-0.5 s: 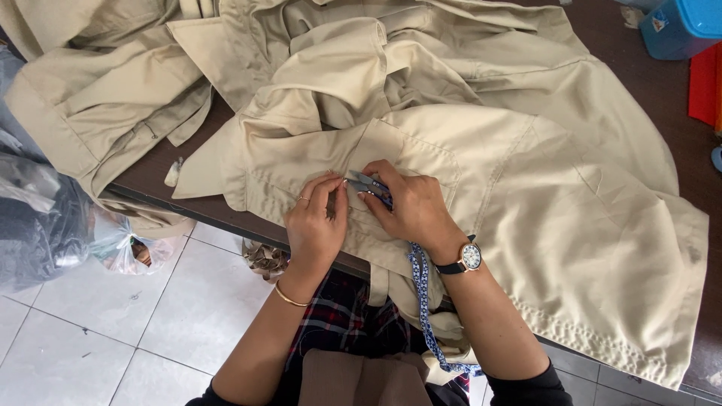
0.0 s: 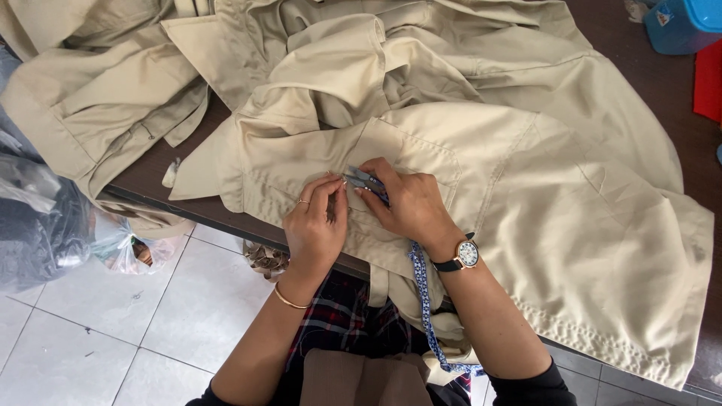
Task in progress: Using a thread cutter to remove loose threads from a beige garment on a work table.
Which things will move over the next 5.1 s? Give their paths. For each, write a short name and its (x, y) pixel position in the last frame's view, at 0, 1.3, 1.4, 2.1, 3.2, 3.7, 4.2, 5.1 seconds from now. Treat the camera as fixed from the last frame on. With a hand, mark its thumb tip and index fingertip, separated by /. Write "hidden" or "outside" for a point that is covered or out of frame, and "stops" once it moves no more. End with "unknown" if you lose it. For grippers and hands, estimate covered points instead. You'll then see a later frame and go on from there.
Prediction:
blue thread snips with patterned lanyard: (368, 182) (379, 178) (378, 180) (365, 193) (380, 183) (377, 189) (364, 199) (377, 182)
left hand: (344, 184)/(342, 185) (333, 179)/(333, 183) (331, 179)/(332, 184) (333, 183)/(333, 191) (332, 197)/(326, 191) (334, 197)/(338, 196) (334, 197)/(335, 200) (335, 197)/(336, 202)
right hand: (362, 191)/(364, 170) (372, 186)/(381, 172) (369, 191)/(377, 176) (362, 197)/(365, 187) (374, 195)/(375, 174) (372, 199)/(372, 180) (361, 204)/(365, 193) (371, 194)/(373, 172)

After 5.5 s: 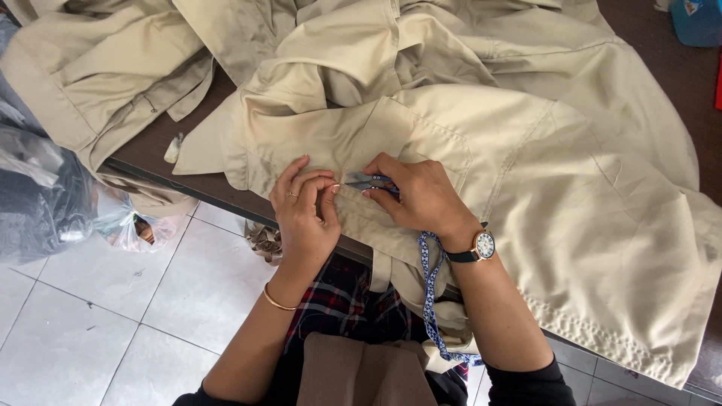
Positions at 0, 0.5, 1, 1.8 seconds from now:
left hand: (334, 183)/(334, 188) (335, 185)/(333, 190) (336, 187)/(335, 193) (370, 195)/(370, 196)
right hand: (370, 191)/(369, 174) (364, 193)/(366, 177) (362, 190)/(363, 181) (444, 123)/(452, 118)

